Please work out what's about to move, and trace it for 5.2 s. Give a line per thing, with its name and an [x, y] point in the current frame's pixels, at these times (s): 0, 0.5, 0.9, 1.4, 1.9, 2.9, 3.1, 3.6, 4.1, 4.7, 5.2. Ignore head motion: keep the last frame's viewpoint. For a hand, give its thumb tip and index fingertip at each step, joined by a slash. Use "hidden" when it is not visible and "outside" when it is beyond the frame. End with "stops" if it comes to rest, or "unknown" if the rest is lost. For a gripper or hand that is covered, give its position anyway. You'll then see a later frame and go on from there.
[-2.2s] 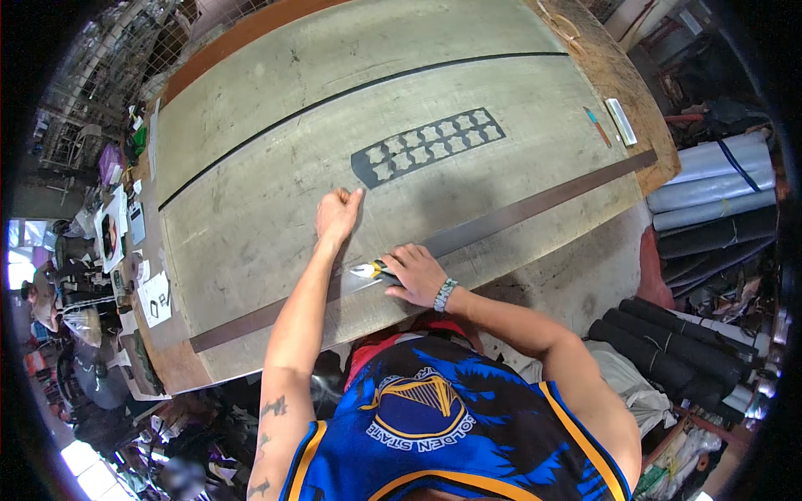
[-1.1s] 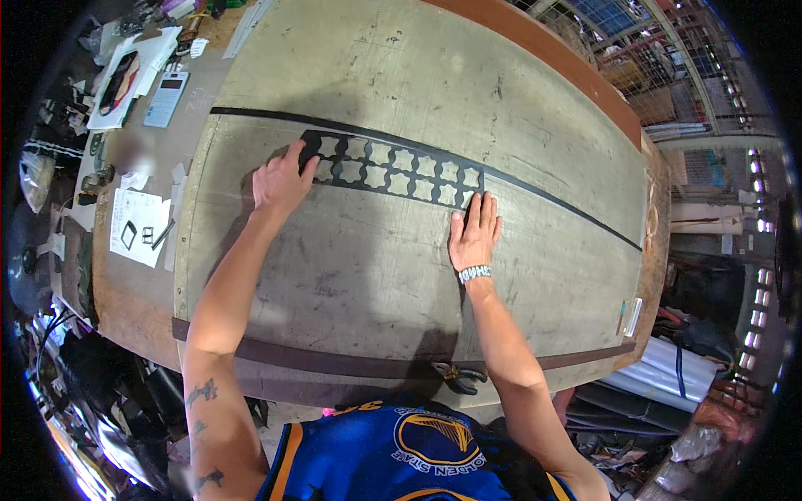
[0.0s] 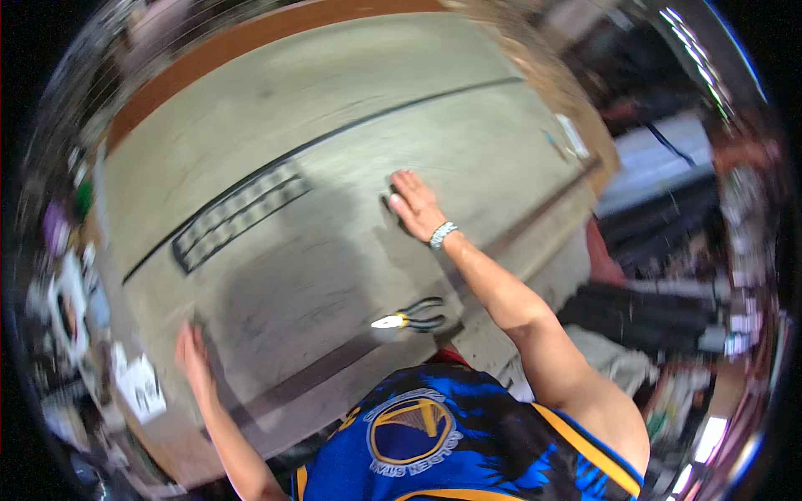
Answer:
long dark steel ruler: [420, 313] [420, 313] [420, 313] [420, 313] [420, 313] [469, 250] [468, 232] [462, 216] [466, 221] [479, 226] [479, 226]
white rectangular sharpening stone: [571, 135] [571, 135] [571, 135] [562, 129] [559, 129] [601, 138] [608, 173] [581, 166] stops
left hand: [182, 325]/[190, 322] [349, 348]/[360, 363] [462, 309]/[466, 324] [494, 243]/[492, 257] [558, 182]/[553, 193] [566, 186]/[554, 171] [562, 176]/[553, 163] [553, 169]/[543, 170] [541, 170]/[533, 164] [555, 143]/[549, 138] [550, 141]/[544, 136]
right hand: [393, 200]/[395, 177] [536, 184]/[538, 179] [551, 148]/[552, 144] [567, 140]/[562, 139] [545, 136]/[551, 134] [592, 145]/[595, 145] [600, 185]/[605, 183] [568, 179]/[572, 175] [568, 179]/[568, 173] [569, 139]/[563, 136] [560, 134]/[553, 133]

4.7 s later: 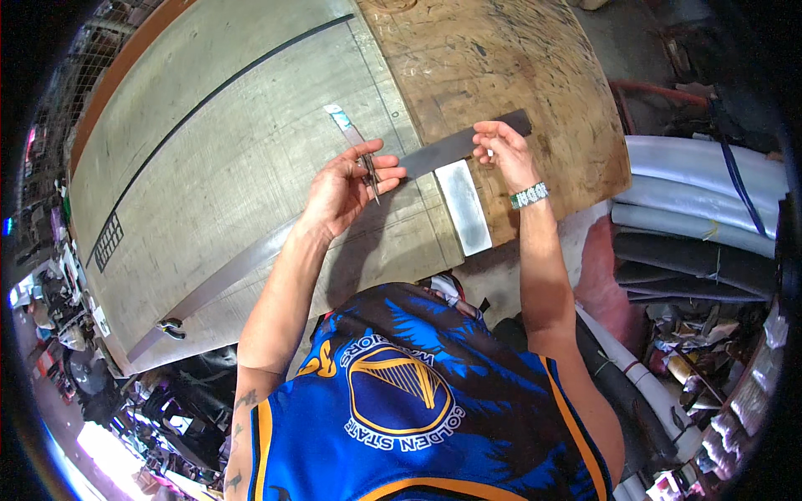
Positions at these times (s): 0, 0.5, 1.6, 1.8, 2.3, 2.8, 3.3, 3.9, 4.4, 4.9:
pliers with black and yellow handles: [170, 328] [170, 328] [170, 328] [170, 328] [170, 328] [170, 328] [170, 328] [166, 282] [156, 288] [156, 288]
thin metal awl pins: [372, 178] [376, 160] [389, 120] [391, 114] [312, 184] [262, 286] [203, 379] [165, 386] [103, 335] hidden
left hand: [361, 165]/[379, 143] [380, 150]/[383, 135] [423, 88]/[420, 82] [394, 87]/[407, 88] [277, 165]/[295, 153] [241, 264]/[254, 266] [203, 381]/[207, 378] [165, 386]/[169, 386] [105, 338]/[108, 337] [96, 310]/[98, 310]
right hand: [483, 137]/[476, 128] [468, 123]/[460, 119] [484, 133]/[483, 127] [475, 137]/[473, 133] [330, 199]/[345, 192] [257, 302]/[269, 304] [207, 377]/[211, 371] [175, 273]/[173, 261] [240, 320]/[258, 319] [157, 339]/[167, 342]

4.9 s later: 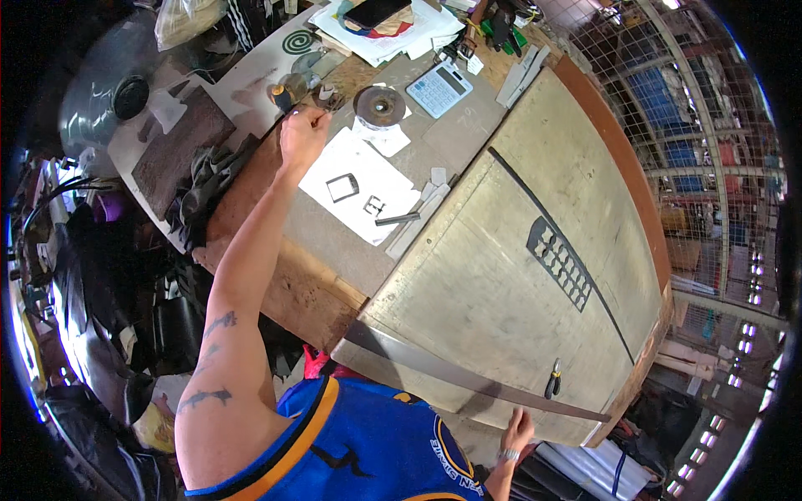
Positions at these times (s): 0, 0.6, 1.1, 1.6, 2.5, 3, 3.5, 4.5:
pliers with black and yellow handles: [554, 380] [554, 380] [554, 380] [554, 380] [554, 380] [554, 380] [554, 380] [530, 416]
long dark steel ruler: [486, 386] [486, 386] [486, 386] [486, 386] [486, 386] [486, 386] [486, 386] [543, 402]
thin metal awl pins: hidden hidden [349, 114] [385, 158] [459, 334] hidden hidden hidden
left hand: [327, 115]/[321, 115] [345, 123]/[332, 137] [342, 118]/[332, 131] [349, 123]/[337, 141] [438, 349]/[439, 339] [393, 208]/[386, 197] [419, 325]/[417, 345] [475, 379]/[481, 364]
right hand: [518, 409]/[512, 414] [360, 93]/[371, 104] [352, 113]/[365, 114] [388, 170]/[390, 174] [465, 333]/[457, 332] [452, 334]/[447, 335] [405, 378]/[415, 373] [517, 417]/[536, 407]

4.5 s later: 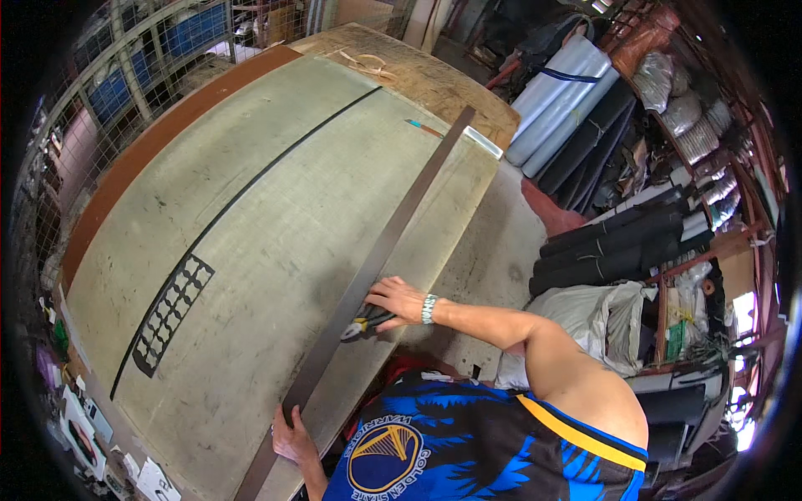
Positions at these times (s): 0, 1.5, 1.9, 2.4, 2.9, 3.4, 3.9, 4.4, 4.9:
pliers with black and yellow handles: [365, 323] [379, 297] [379, 297] [379, 297] [379, 297] [379, 297] [379, 297] [373, 296] [356, 262]
long dark steel ruler: [363, 282] [325, 295] [300, 288] [276, 274] [274, 276] [302, 239] [272, 244] [256, 229] [256, 229]
knife with blue tape and brown handle: [424, 128] [424, 128] [424, 128] [424, 128] [424, 128] [424, 128] [424, 128] [424, 128] [447, 158]
thin metal awl pins: hidden hidden hidden hidden hidden hidden hidden [357, 363] [345, 334]
left hand: [298, 411]/[278, 407] [276, 380]/[249, 395] [248, 354]/[222, 366] [225, 327]/[202, 339] [218, 322]/[195, 334] [206, 331]/[187, 336] [206, 330]/[187, 332] [366, 365]/[353, 364] [353, 341]/[336, 334]
right hand: [376, 330]/[364, 300] [438, 182]/[435, 166] [406, 192]/[409, 172] [383, 166]/[388, 148] [375, 162]/[384, 144] [348, 171]/[369, 148] [347, 169]/[364, 148] [394, 297]/[374, 265] [431, 178]/[433, 165]

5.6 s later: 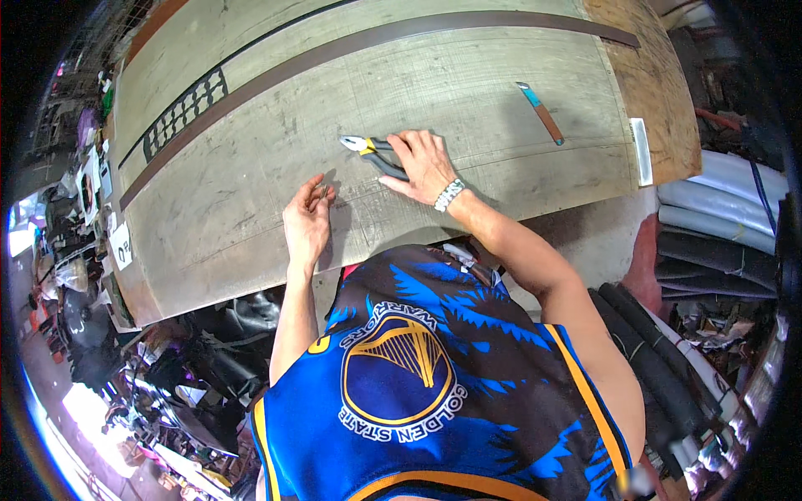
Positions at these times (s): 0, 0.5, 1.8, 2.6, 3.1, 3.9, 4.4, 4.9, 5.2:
pliers with black and yellow handles: [373, 150] [532, 121] [457, 127] [473, 122] [463, 125] [445, 140] stops
long dark steel ruler: [332, 50] [332, 50] [332, 50] [332, 50] [332, 50] [332, 50] [367, 74] [342, 84] [352, 90]
thin metal awl pins: [321, 192] hidden [285, 139] [285, 139] hidden hidden hidden hidden hidden
left hand: [320, 202]/[319, 178] [319, 197]/[321, 182] [280, 153]/[266, 145] [260, 148]/[262, 141] [255, 167]/[255, 161] [169, 162]/[156, 145] [147, 173]/[136, 161] [145, 179]/[132, 167] [159, 177]/[146, 158]
right hand: [387, 181]/[392, 139] [518, 140]/[548, 123] [455, 153]/[475, 121] [466, 137]/[495, 124] [459, 139]/[487, 125] [262, 180]/[261, 146] [251, 118]/[280, 97] [249, 115]/[280, 95] [250, 114]/[262, 87]

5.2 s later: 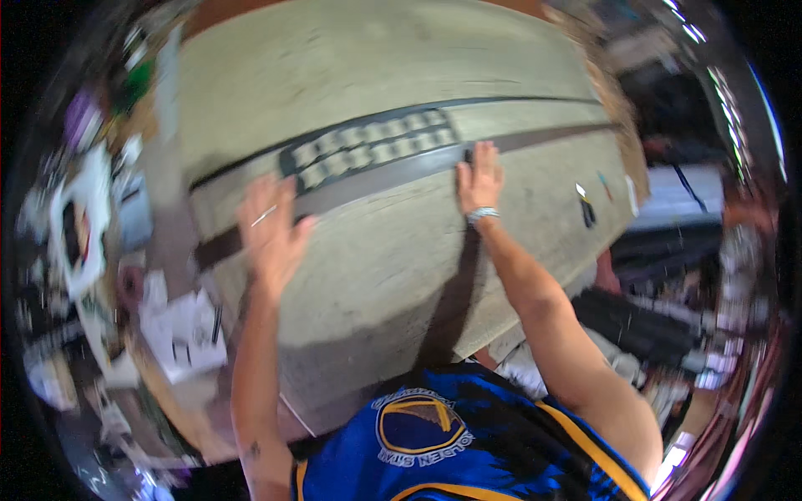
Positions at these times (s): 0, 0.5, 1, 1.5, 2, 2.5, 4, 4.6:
black leather piece with star cutouts: [370, 143] [370, 143] [370, 143] [370, 143] [370, 143] [370, 143] [313, 170] [311, 170]
long dark steel ruler: [451, 155] [456, 143] [439, 153] [443, 168] [457, 166] [448, 161] [425, 174] [425, 174]
left hand: [308, 215]/[285, 178] [349, 209]/[321, 175] [294, 233]/[249, 225] [287, 237]/[240, 236] [278, 241]/[235, 238] [285, 228]/[234, 228] [297, 204]/[267, 169] [275, 197]/[258, 165]
right hand: [464, 166]/[484, 145] [469, 166]/[480, 144] [464, 168]/[473, 146] [466, 177]/[474, 154] [482, 164]/[494, 141] [486, 158]/[497, 135] [354, 168]/[360, 131] [353, 157]/[356, 124]

